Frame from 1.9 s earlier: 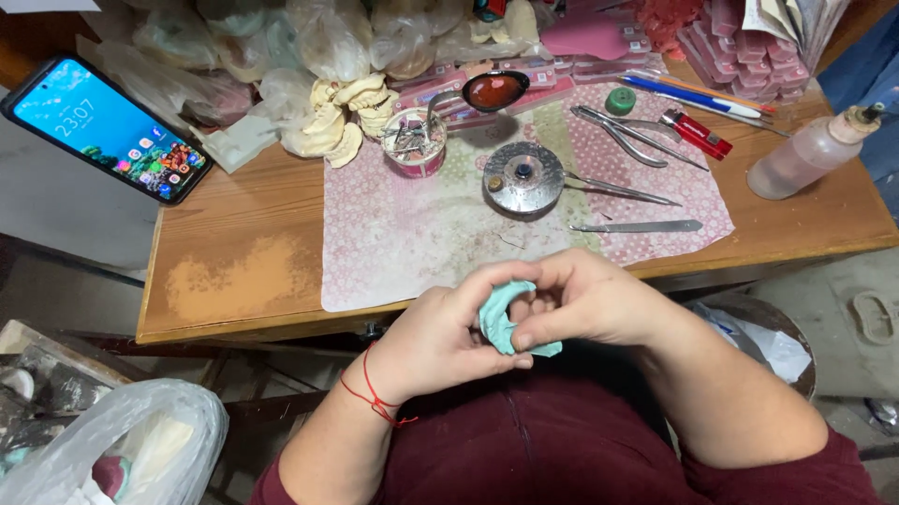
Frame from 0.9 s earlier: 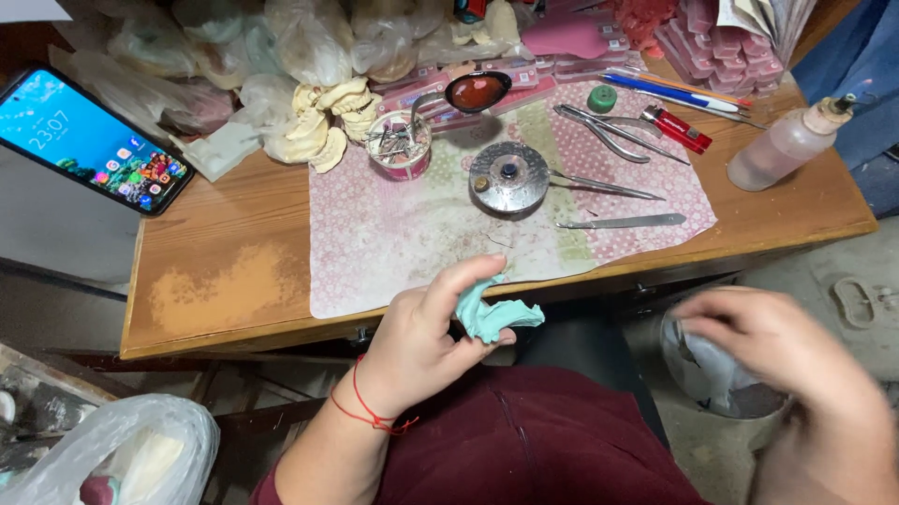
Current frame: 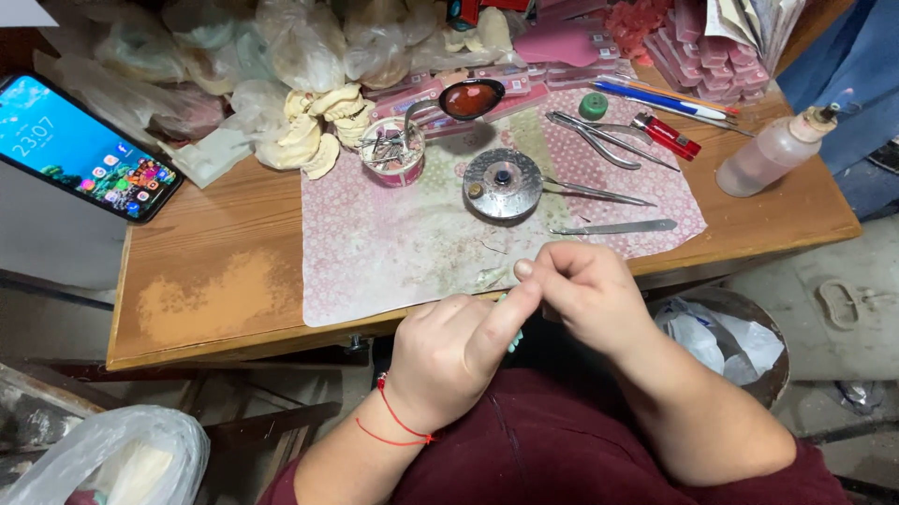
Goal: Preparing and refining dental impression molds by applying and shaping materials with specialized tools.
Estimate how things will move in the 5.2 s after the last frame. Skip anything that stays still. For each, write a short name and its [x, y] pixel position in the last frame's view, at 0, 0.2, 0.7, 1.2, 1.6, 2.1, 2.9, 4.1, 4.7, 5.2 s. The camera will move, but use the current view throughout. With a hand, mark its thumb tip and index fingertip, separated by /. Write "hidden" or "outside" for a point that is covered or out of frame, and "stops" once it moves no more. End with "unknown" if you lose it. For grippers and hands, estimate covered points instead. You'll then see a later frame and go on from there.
teal horseshoe-shaped dental mold: [515, 339] [495, 317] [453, 297] [416, 265] [453, 267] stops
pink wax sheet: [559, 43] [559, 43] [559, 43] [559, 43] [559, 43] [550, 40] [523, 267] [521, 182] [520, 180] [531, 166]
left hand: [508, 310]/[531, 287] [516, 323]/[496, 273] [481, 314]/[432, 240] [448, 278]/[389, 232] [480, 292]/[424, 240] [475, 299]/[412, 243] [496, 270]/[504, 210] [464, 152]/[444, 166] [454, 148]/[427, 170] [455, 147]/[441, 168]
right hand: [519, 267]/[550, 302] [557, 254]/[572, 292] [660, 288]/[667, 255] [513, 346]/[492, 331] [587, 175]/[599, 152] [589, 63]/[576, 35] [525, 208]/[495, 202] [555, 159]/[580, 163] [553, 160]/[578, 161] [565, 152]/[589, 149]

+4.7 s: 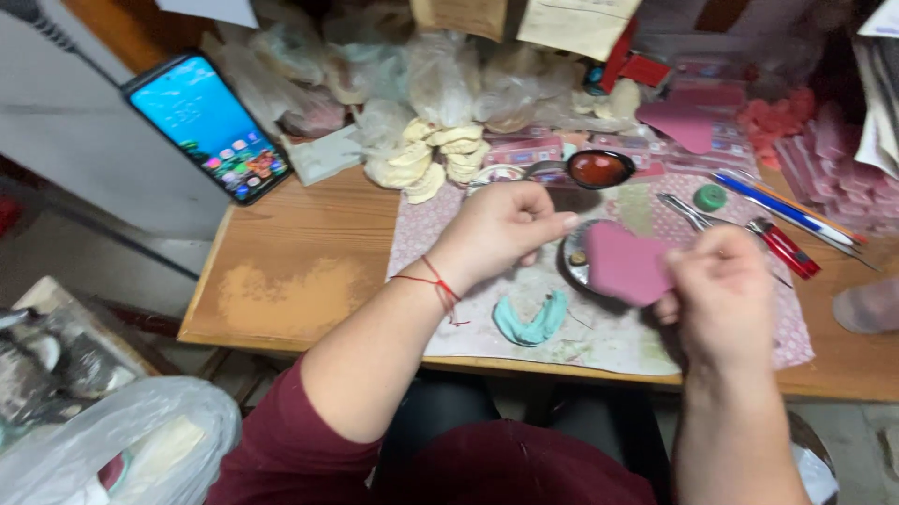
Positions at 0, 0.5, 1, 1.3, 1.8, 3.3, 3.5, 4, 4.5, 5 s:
pink wax sheet: [628, 264] [641, 252] [616, 279] [615, 280] [590, 253] [672, 230] [628, 251] [667, 229] [595, 231] [601, 247]
left hand: [576, 220]/[542, 235] [574, 217]/[553, 233] [577, 219]/[542, 246] [579, 226]/[536, 253] [554, 229]/[555, 247] [574, 223]/[583, 205] [573, 223]/[580, 207] [574, 221]/[573, 213] [561, 233]/[550, 255] [562, 244]/[553, 268]
right hand: [667, 252]/[698, 261] [680, 246]/[709, 251] [656, 266]/[679, 265] [655, 268]/[677, 266] [692, 251]/[713, 255] [690, 257]/[712, 253] [653, 279]/[673, 272] [689, 256]/[712, 253] [676, 261]/[698, 260] [681, 262]/[696, 264]

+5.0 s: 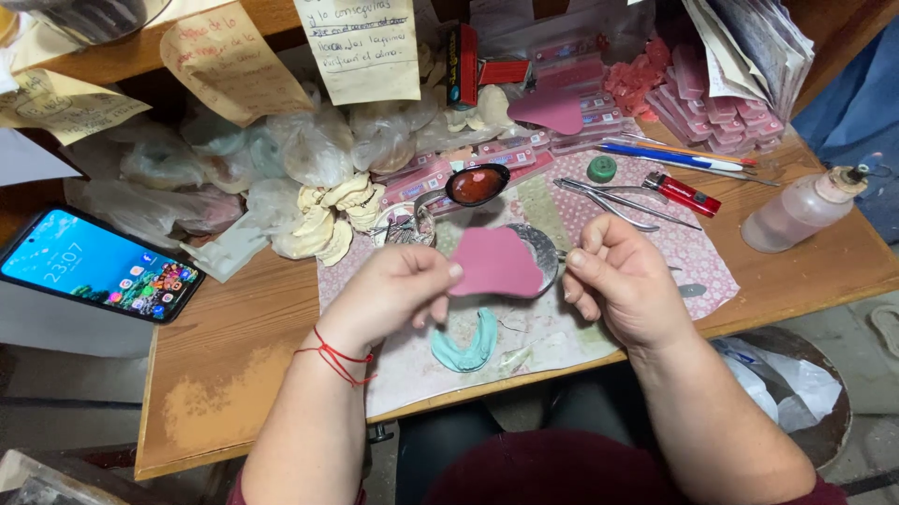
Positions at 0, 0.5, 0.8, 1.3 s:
pink wax sheet: [494, 262] [513, 297] [547, 240] [525, 267]
left hand: [459, 271]/[460, 295] [467, 275]/[478, 273] [469, 264]/[474, 248] [443, 244]/[445, 234]
right hand: [571, 252]/[587, 249] [562, 283]/[554, 252] [586, 238]/[608, 225] [563, 263]/[581, 249]

